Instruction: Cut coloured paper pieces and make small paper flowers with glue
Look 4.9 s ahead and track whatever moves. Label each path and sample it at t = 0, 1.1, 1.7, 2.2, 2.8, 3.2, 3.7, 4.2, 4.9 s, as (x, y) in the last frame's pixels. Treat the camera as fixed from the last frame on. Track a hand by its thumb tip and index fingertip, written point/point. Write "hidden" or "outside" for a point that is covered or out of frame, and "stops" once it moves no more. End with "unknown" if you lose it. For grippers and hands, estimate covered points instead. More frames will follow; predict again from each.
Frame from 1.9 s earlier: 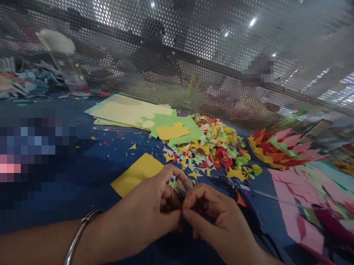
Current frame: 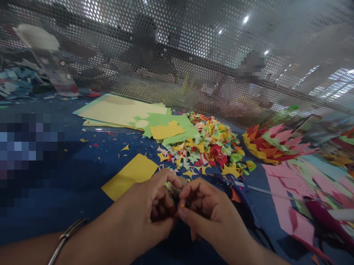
thin yellow paper strip: (182, 205) (182, 207) (183, 205) (180, 198) (175, 191) (169, 173) (169, 173) (170, 174) (168, 198)
left hand: (177, 217)/(182, 195) (182, 214)/(177, 197) (180, 217)/(181, 203) (175, 219)/(178, 204) (177, 197)/(171, 179) (174, 176)/(166, 170) (175, 178)/(168, 179) (176, 179)/(169, 180) (177, 174)/(170, 199)
right hand: (175, 213)/(182, 202) (176, 213)/(182, 205) (177, 212)/(182, 205) (178, 208)/(184, 203) (195, 192)/(195, 193) (197, 206)/(200, 211) (212, 199)/(210, 204) (207, 200)/(205, 204) (207, 208)/(203, 213)

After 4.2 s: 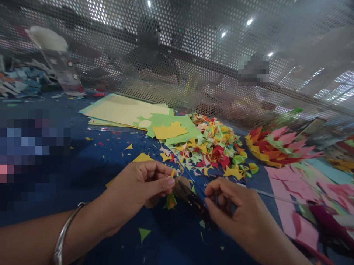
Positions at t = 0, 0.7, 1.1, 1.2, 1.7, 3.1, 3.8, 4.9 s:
thin yellow paper strip: (173, 174) (172, 197) (170, 203) (170, 203) (169, 209) (170, 223) (170, 215) (173, 206)
thin blue stick: (200, 197) (196, 202) (196, 204) (197, 204) (197, 205) (193, 212) (193, 209) (193, 207)
left hand: (180, 178)/(172, 179) (181, 174)/(173, 198) (181, 196)/(170, 203) (180, 196)/(170, 203) (179, 198)/(178, 195) (180, 215)/(179, 203) (180, 208)/(173, 203) (177, 209)/(170, 199)
right hand: (210, 200)/(208, 205) (209, 209)/(206, 213) (212, 211)/(207, 216) (212, 211)/(208, 215) (207, 209)/(204, 216) (199, 215)/(207, 229) (197, 211)/(206, 221) (198, 206)/(203, 219)

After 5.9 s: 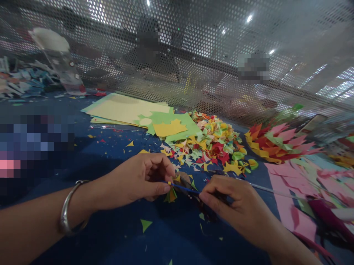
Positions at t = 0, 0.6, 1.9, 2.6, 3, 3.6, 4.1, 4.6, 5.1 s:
thin yellow paper strip: (170, 184) (166, 169) (171, 176) (175, 196) (179, 203) (180, 209) hidden hidden hidden
thin blue stick: (194, 192) (199, 181) (226, 174) (194, 177) stops
small green and yellow paper flower: (171, 194) (171, 194) (171, 194) (171, 194) (171, 194) (171, 194) (172, 194) (177, 187) (178, 191)
left hand: (174, 190)/(170, 178) (171, 171)/(166, 162) (177, 177)/(167, 179) (173, 198)/(172, 193) (176, 208)/(177, 200) (164, 189)/(169, 192) (168, 185)/(175, 193) (170, 185)/(171, 188) (177, 192)/(176, 185)
right hand: (201, 191)/(207, 208) (208, 184)/(212, 198) (201, 192)/(206, 204) (190, 201)/(188, 200) (186, 208)/(179, 210) (189, 206)/(183, 211) (192, 211)/(185, 215) (191, 200)/(186, 203) (186, 200)/(186, 202)

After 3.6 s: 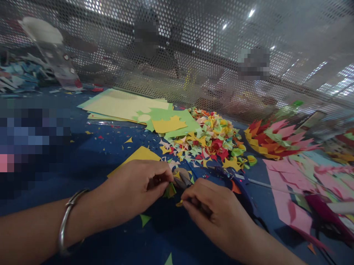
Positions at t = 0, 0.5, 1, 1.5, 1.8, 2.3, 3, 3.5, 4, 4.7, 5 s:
small green and yellow paper flower: (170, 191) (171, 190) (176, 183) (177, 186) (178, 182) (178, 190) (177, 187) (177, 190) (181, 196) stops
left hand: (164, 185)/(168, 188) (167, 181)/(175, 189) (169, 180)/(170, 184) (176, 188)/(175, 181) (178, 181)/(174, 179) (176, 190)/(184, 174) (184, 195)/(183, 186) (180, 200)/(180, 192) (184, 217)/(179, 202) (181, 213)/(182, 199) (183, 214)/(179, 204)
right hand: (188, 201)/(182, 206) (191, 206)/(184, 210) (190, 195)/(185, 198) (185, 195)/(185, 197) (185, 195)/(185, 197) (188, 192)/(185, 197) (190, 192)/(187, 193) (185, 193)/(185, 197) (190, 196)/(185, 199) stops

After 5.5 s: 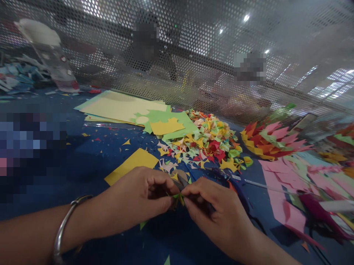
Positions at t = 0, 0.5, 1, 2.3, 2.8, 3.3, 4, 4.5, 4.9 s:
small green and yellow paper flower: (179, 198) (179, 196) (172, 217) (183, 200) (183, 200) (183, 200) (183, 200) (183, 201) (183, 198)
left hand: (175, 204)/(176, 206) (178, 196)/(176, 196) (174, 212)/(180, 199) (166, 201)/(172, 209) (167, 200)/(178, 206) (170, 203)/(175, 205) (172, 202)/(173, 202) (170, 196)/(171, 203) (172, 195)/(176, 203)
right hand: (189, 199)/(183, 201) (189, 199)/(182, 200) (185, 216)/(170, 207) (192, 205)/(184, 202) (191, 203)/(183, 200) stops

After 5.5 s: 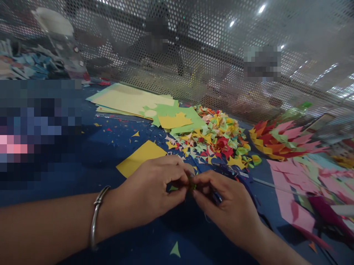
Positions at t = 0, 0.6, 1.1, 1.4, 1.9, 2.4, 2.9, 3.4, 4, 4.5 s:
small green and yellow paper flower: (191, 187) (190, 184) (190, 189) (190, 191) (187, 190) (186, 192) (185, 192) (183, 179) (181, 168) (183, 168)
blue glue gun with orange trigger: (240, 180) (240, 180) (240, 180) (240, 180) (240, 180) (240, 180) (240, 180) (240, 180) (253, 198) (252, 198)
left hand: (183, 186)/(187, 192) (181, 187)/(183, 193) (179, 187)/(183, 193) (179, 191)/(182, 196) (178, 191)/(179, 197) (176, 191)/(177, 199) (172, 196)/(176, 201) (174, 178)/(173, 183) (179, 171)/(174, 165) (182, 173)/(173, 165)
right hand: (196, 190)/(191, 189) (195, 190)/(190, 187) (197, 190)/(191, 193) (197, 191)/(190, 193) (195, 191)/(188, 196) (193, 195)/(188, 199) (193, 195)/(187, 205) (203, 183)/(197, 179) (257, 197)/(261, 194) (261, 217)/(263, 212)

